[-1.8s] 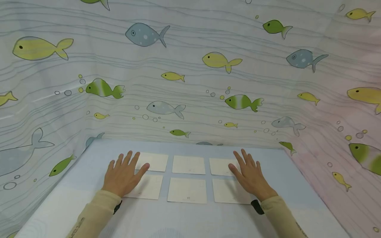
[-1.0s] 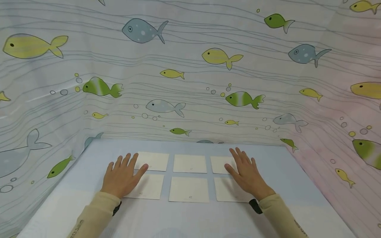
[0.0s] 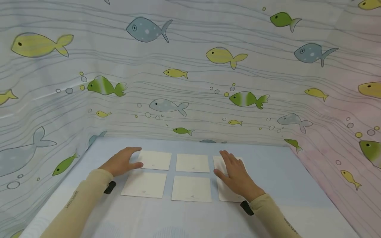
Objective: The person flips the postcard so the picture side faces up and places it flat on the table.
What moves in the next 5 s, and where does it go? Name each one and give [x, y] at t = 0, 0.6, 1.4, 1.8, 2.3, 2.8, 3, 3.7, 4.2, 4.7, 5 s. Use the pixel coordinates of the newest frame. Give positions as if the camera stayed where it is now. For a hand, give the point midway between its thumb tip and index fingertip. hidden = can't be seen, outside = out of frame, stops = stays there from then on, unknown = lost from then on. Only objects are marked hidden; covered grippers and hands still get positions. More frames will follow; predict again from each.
left hand: [138, 158] [140, 158] [139, 159] [139, 158] [140, 157] [133, 150] [135, 152] [133, 150] [133, 151] [132, 163] [133, 167]
right hand: [215, 162] [195, 162] [171, 158] [167, 158] [165, 160] [166, 159] [166, 158] [164, 152] [162, 151] [160, 164] [160, 167]

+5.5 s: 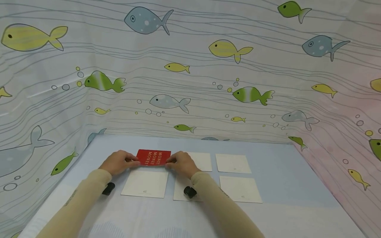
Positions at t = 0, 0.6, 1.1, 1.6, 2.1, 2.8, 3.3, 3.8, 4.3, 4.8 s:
postcard with red Chinese-lettered front and white back: [195, 162] [195, 162] [195, 162] [195, 162] [195, 162] [195, 162] [195, 161] [195, 160] [196, 159] [197, 154]
left hand: [135, 164] [134, 163] [143, 153] [166, 153] [178, 156] [178, 160] [179, 157] [178, 155] [179, 154] [180, 148]
right hand: [162, 166] [162, 168] [168, 157] [190, 153] [202, 157] [205, 158] [204, 160] [205, 157] [207, 155] [208, 151]

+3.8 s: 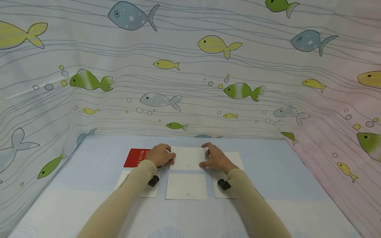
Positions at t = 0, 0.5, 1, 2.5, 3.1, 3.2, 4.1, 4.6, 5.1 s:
left hand: [170, 154] [170, 152] [172, 147] [171, 169] [172, 166] [172, 166] [194, 154] [209, 156] [210, 158]
right hand: [198, 155] [200, 153] [200, 149] [197, 169] [198, 167] [198, 167] [222, 159] [238, 155] [235, 156]

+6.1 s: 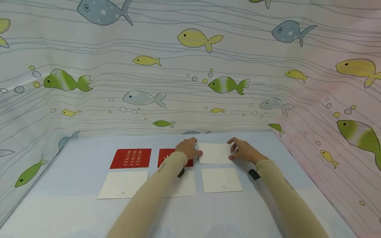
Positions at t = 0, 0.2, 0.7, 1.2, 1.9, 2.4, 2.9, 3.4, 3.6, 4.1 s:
left hand: [196, 148] [197, 147] [198, 147] [201, 144] [203, 151] [203, 164] stops
right hand: [225, 151] [226, 151] [227, 147] [229, 148] [227, 151] [227, 160] stops

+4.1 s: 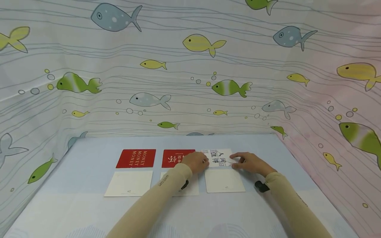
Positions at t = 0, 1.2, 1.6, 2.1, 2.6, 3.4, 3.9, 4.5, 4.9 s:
postcard with pink front and white back: [224, 180] [224, 180] [225, 180] [225, 179] [225, 179] [226, 179] [225, 175] [228, 171] [229, 175]
left hand: [205, 164] [204, 179] [204, 177] [205, 173] [205, 172] [206, 172] [209, 167] [211, 168] [214, 180]
right hand: [228, 163] [234, 177] [235, 177] [236, 176] [236, 175] [238, 173] [238, 169] [240, 168] [241, 174]

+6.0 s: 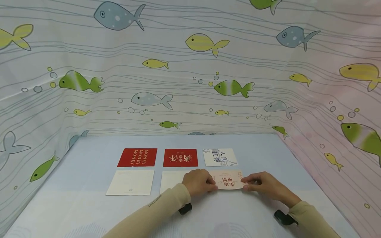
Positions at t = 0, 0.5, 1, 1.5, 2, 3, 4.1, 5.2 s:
left hand: [213, 191] [211, 188] [210, 185] [186, 168] [164, 175] [162, 182] [159, 177] [161, 175]
right hand: [240, 186] [240, 185] [238, 179] [228, 172] [213, 171] [192, 180] [192, 177] [193, 177]

